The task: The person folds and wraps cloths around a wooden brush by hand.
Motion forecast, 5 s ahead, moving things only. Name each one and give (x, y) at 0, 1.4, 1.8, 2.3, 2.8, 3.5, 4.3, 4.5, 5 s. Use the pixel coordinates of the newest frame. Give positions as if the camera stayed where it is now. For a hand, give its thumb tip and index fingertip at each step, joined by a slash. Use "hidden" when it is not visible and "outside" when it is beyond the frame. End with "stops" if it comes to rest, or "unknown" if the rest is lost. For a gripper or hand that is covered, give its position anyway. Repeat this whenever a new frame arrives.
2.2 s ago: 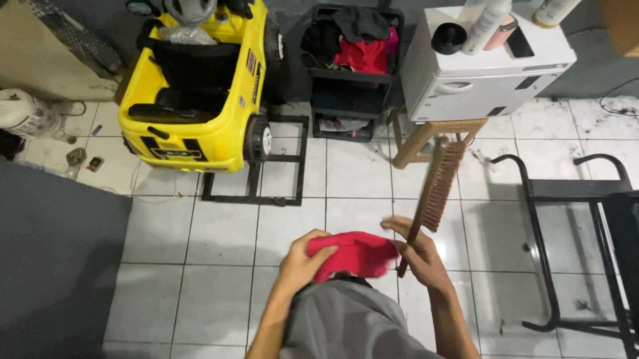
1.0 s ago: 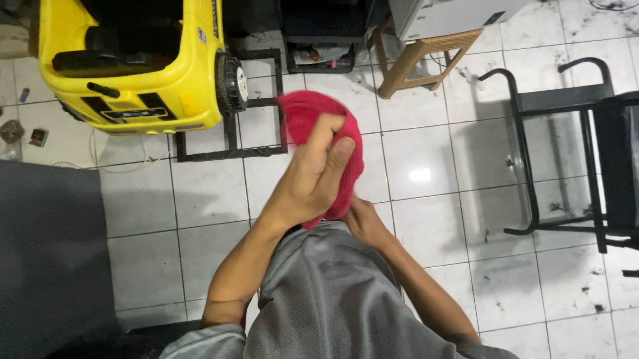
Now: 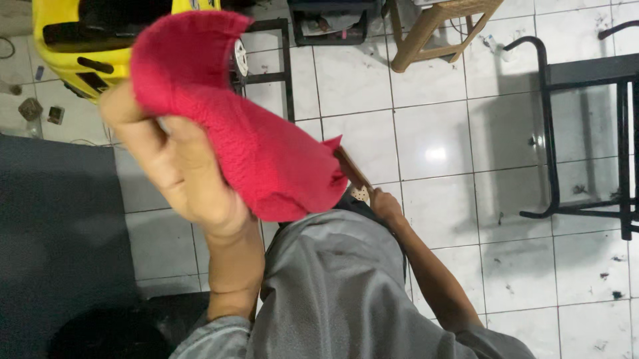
red cloth: (245, 135) (319, 125) (320, 145) (294, 143) (325, 101) (348, 122) (330, 62) (289, 96) (321, 107)
wooden hand brush: (353, 172) (345, 163) (380, 105) (366, 170) hidden hidden hidden (354, 180) (348, 180)
left hand: (203, 121)/(205, 106) (305, 116)/(315, 101) (308, 116)/(321, 73) (262, 100)/(235, 41) (309, 91)/(285, 31) (329, 75)/(269, 25) (325, 77)/(268, 16) (255, 72)/(189, 19) (282, 81)/(209, 35)
right hand: (365, 187)/(368, 180) (358, 174)/(365, 184) (387, 167)/(377, 185) (370, 182)/(370, 178) (348, 175)/(345, 181) (344, 178)/(334, 177) (344, 186)/(341, 182) (355, 185)/(363, 184) (346, 183)/(334, 177)

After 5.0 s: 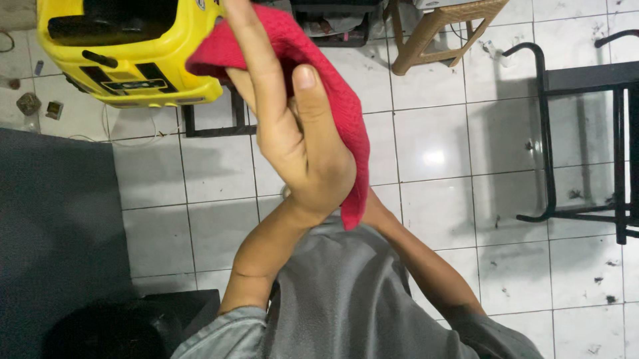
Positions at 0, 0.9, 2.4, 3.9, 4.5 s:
red cloth: (334, 95) (298, 81) (318, 173) (358, 123) (365, 137)
wooden hand brush: (348, 182) (338, 182) (345, 171) (420, 146) (447, 139)
left hand: (298, 68)/(230, 21) (279, 39)/outside (300, 159)/(306, 102) (309, 158)/(327, 140) (302, 140)/(315, 128)
right hand: (348, 182)/(335, 177) (349, 192)/(352, 189) (353, 179)/(353, 181) (439, 165)/(440, 141) (446, 159)/(470, 133)

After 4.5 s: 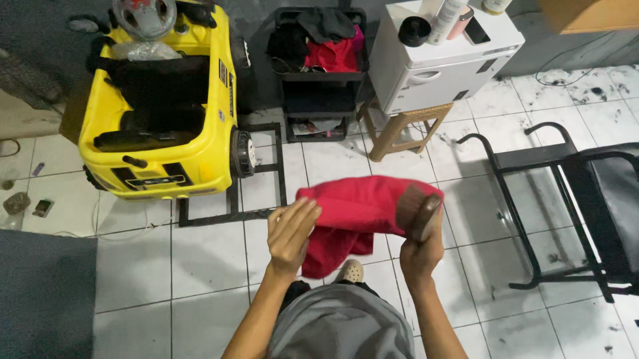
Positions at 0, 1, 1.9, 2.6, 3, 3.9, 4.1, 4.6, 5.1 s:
red cloth: (354, 214) (346, 217) (393, 270) (401, 233) (384, 206) (379, 202) (386, 186) (362, 219) (336, 225)
wooden hand brush: (418, 212) (348, 262) (401, 213) (459, 210) (366, 268) (375, 196) (380, 191) (374, 203) (349, 263)
left hand: (304, 220)/(314, 209) (301, 277)/(317, 273) (390, 284)/(395, 268) (400, 211)/(400, 214) (374, 179)/(375, 180) (362, 182)/(361, 182) (394, 205)/(403, 207) (349, 206)/(363, 185) (321, 192)/(324, 161)
right hand: (421, 229)/(435, 207) (375, 290)/(374, 276) (412, 282)/(406, 267) (451, 255)/(427, 273) (372, 274)/(371, 279) (387, 236)/(383, 259) (384, 249)/(377, 274) (391, 247)/(380, 265) (355, 278)/(354, 264)

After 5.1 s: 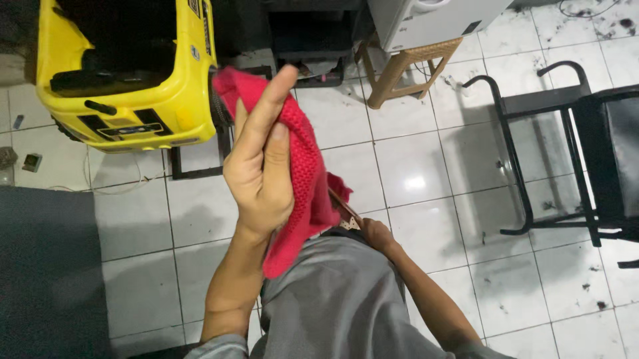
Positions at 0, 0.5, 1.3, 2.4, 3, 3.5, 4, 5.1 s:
red cloth: (305, 170) (334, 154) (323, 147) (284, 178) (262, 183) (299, 172) (295, 175) (313, 150)
wooden hand brush: (344, 207) hidden hidden (348, 190) (333, 210) (320, 171) (324, 153) hidden
left hand: (285, 129)/(285, 87) (328, 152)/(321, 101) (332, 171)/(313, 108) (227, 148)/(230, 149) (239, 182)/(216, 168) (300, 195)/(296, 170) (305, 204)/(264, 117) (308, 160)/(280, 111)
right hand: (351, 222)/(350, 209) (348, 206)/(343, 218) (331, 209)/(333, 213) (358, 201)/(364, 210) (342, 209)/(348, 215) (353, 201)/(353, 225) (352, 190)/(349, 200) (322, 211)/(319, 220)

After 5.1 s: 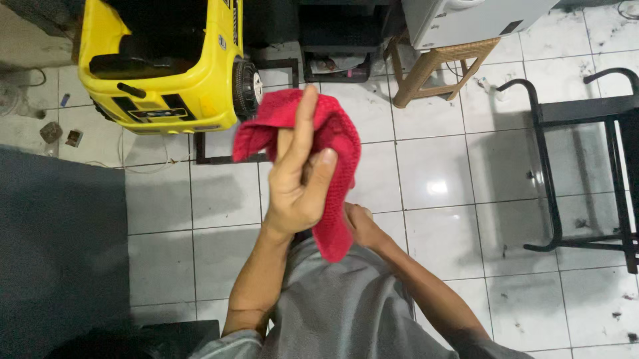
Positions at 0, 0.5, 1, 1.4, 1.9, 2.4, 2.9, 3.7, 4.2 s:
red cloth: (334, 145) (305, 159) (287, 155) (314, 140) (282, 169) (349, 128) (325, 122) (278, 132) (263, 131)
wooden hand brush: hidden (361, 137) (349, 208) (364, 145) (345, 192) (353, 168) (363, 136) (345, 155) (335, 194)
left hand: (328, 154)/(305, 103) (292, 148)/(257, 97) (282, 146)/(218, 88) (304, 143)/(279, 94) (271, 149)/(211, 107) (340, 168)/(283, 106) (336, 128)/(292, 76) (289, 146)/(219, 106) (271, 138)/(183, 86)
right hand: (337, 209)/(333, 218) (373, 189)/(365, 201) (368, 226)/(362, 215) (370, 199)/(369, 213) (356, 203)/(364, 207) (356, 191)/(353, 200) (380, 182)/(378, 207) (374, 196)/(371, 210) (352, 202)/(358, 209)

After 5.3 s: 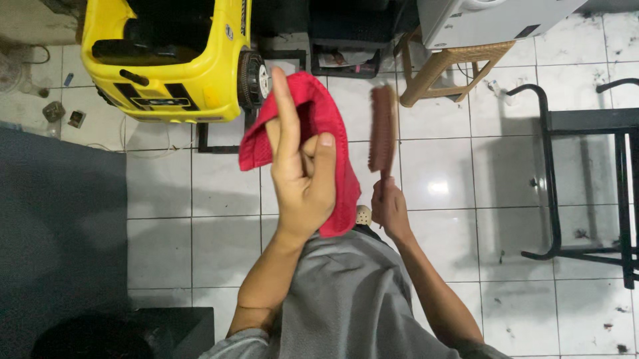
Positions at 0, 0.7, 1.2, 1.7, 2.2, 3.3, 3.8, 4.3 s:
red cloth: (324, 130) (270, 131) (234, 157) (280, 192) (312, 223) (326, 182) (322, 185) (336, 156)
wooden hand brush: (383, 135) (356, 162) (337, 210) (342, 152) (329, 178) (418, 131) (373, 174) (362, 189)
left hand: (328, 136)/(272, 84) (257, 119)/(173, 92) (200, 141)/(112, 134) (286, 195)/(247, 173) (279, 230)/(275, 219) (280, 167)/(291, 152) (295, 202)/(306, 197) (293, 224)/(307, 217)
right hand: (392, 180)/(380, 203) (375, 197)/(374, 205) (342, 219)/(347, 214) (326, 220)/(326, 201) (349, 233)/(357, 226) (404, 171)/(406, 167) (382, 213)/(381, 207) (384, 228)/(384, 221)

